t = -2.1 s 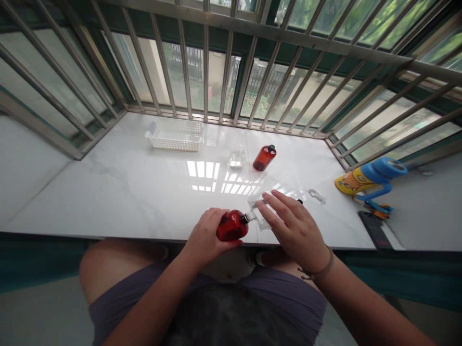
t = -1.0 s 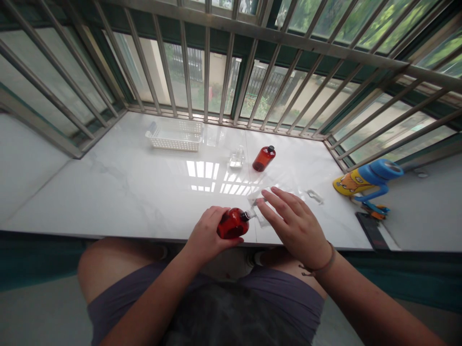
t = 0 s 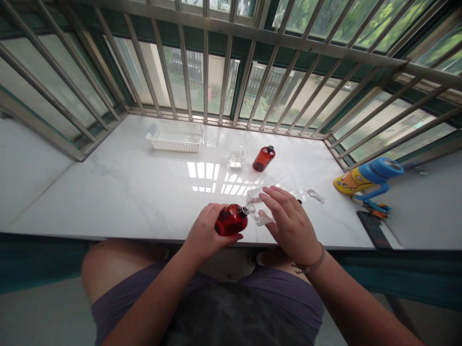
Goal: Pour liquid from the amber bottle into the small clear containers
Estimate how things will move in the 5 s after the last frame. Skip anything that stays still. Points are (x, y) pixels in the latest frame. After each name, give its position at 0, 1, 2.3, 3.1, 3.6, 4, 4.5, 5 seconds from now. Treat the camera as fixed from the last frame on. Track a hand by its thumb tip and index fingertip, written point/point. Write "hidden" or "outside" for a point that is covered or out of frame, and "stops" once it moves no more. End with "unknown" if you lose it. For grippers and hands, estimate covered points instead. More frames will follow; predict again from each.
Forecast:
open amber bottle: (232, 220) (202, 213) (232, 226) (234, 227) stops
large square clear glass bottle: (262, 208) (290, 215) (283, 221) (281, 220) (280, 220) (279, 221) (278, 220) (275, 218)
left hand: (241, 236)/(232, 209) (213, 224)/(202, 203) (244, 245)/(234, 212) (246, 247)/(237, 214) (248, 249)/(238, 215) stops
right hand: (264, 212)/(258, 195) (282, 222)/(299, 205) (281, 226)/(284, 189) (278, 228)/(279, 191) (278, 229)/(279, 192) (276, 229)/(277, 193) (276, 230)/(275, 192) (273, 230)/(272, 193)

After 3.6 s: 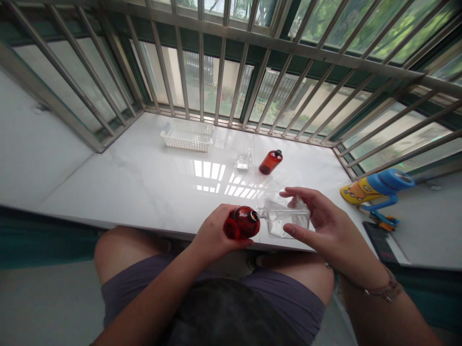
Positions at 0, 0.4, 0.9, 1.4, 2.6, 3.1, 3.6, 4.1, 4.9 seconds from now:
large square clear glass bottle: (287, 218) (286, 218) (284, 218) (282, 216) (279, 216) (277, 216) (277, 216) (276, 216) hidden
right hand: (284, 225)/(286, 192) (282, 226)/(284, 193) (282, 226)/(283, 192) (279, 226)/(280, 192) (278, 226)/(276, 190) (277, 226)/(274, 189) stops

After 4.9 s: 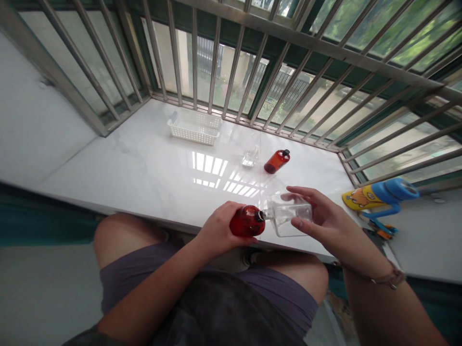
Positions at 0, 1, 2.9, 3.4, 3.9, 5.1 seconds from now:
open amber bottle: (248, 221) (258, 211) stops
large square clear glass bottle: hidden (308, 197) (305, 192) (305, 190) (305, 189) (299, 189)
left hand: (259, 245)/(252, 211) (269, 236)/(260, 200) stops

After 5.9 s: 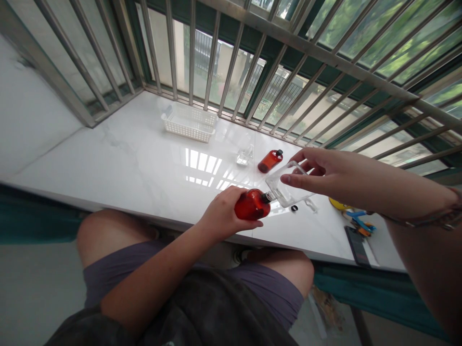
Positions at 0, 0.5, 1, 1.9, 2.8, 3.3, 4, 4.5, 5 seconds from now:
open amber bottle: (252, 206) (251, 206) (251, 206) (250, 206) (250, 205) (248, 203) (220, 185) (222, 163) (230, 160)
large square clear glass bottle: (289, 185) (287, 185) (286, 185) (284, 186) (283, 187) (291, 191) (290, 201) (280, 204) (284, 201)
left hand: (261, 227)/(252, 195) (261, 227)/(251, 195) (260, 227)/(251, 196) (259, 227)/(250, 196) (259, 226)/(249, 196) (259, 226)/(249, 193) (231, 198)/(221, 178) (234, 169)/(224, 157) (241, 166)/(231, 155)
right hand: (285, 186)/(289, 174) (284, 185)/(288, 174) (282, 184)/(288, 173) (276, 182)/(285, 171) (276, 182)/(285, 171) (297, 184)/(291, 179) (297, 210)/(290, 199) (275, 210)/(286, 202) (285, 212)/(295, 203)

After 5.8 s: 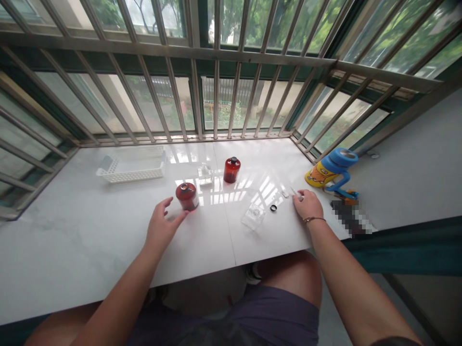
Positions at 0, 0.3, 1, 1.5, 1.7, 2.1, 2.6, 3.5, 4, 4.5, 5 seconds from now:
small crumpled white tissue: (297, 195) (295, 196) (288, 195) (290, 194) (298, 195) (236, 238) (245, 219) (235, 238) (234, 245) (243, 240) (237, 231)
left hand: (186, 211)/(173, 198) (156, 241)/(154, 240) (121, 266)/(120, 265) (123, 263)/(123, 267) (123, 263)/(123, 269) (122, 263)/(122, 270) (122, 264)/(122, 273) stops
right hand: (295, 196)/(298, 192) (294, 197)/(298, 194) (287, 197)/(288, 197) (287, 192)/(289, 194) (296, 196)/(297, 195) (236, 244)/(233, 239) (243, 222)/(241, 220) (234, 238)/(233, 239) (233, 244)/(232, 249) (245, 237)/(247, 237) (237, 231)/(238, 228)

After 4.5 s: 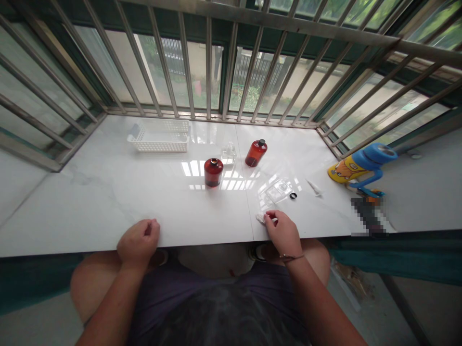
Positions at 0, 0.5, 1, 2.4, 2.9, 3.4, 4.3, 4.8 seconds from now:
small crumpled white tissue: (261, 218) (255, 211) (225, 236) (206, 250) (239, 204) (187, 258) (221, 235) (228, 236)
left hand: (153, 221)/(151, 232) (152, 222)/(152, 230) (153, 222)/(151, 232) (152, 223)/(151, 233) (152, 222)/(150, 233) (152, 222)/(150, 234) (172, 311)/(177, 312) (177, 291)/(179, 277)
right hand: (265, 216)/(266, 216) (257, 210)/(256, 208) (229, 236)/(225, 235) (212, 249)/(206, 248) (245, 202)/(242, 200) (192, 260)/(187, 256) (222, 237)/(221, 232) (230, 237)/(230, 232)

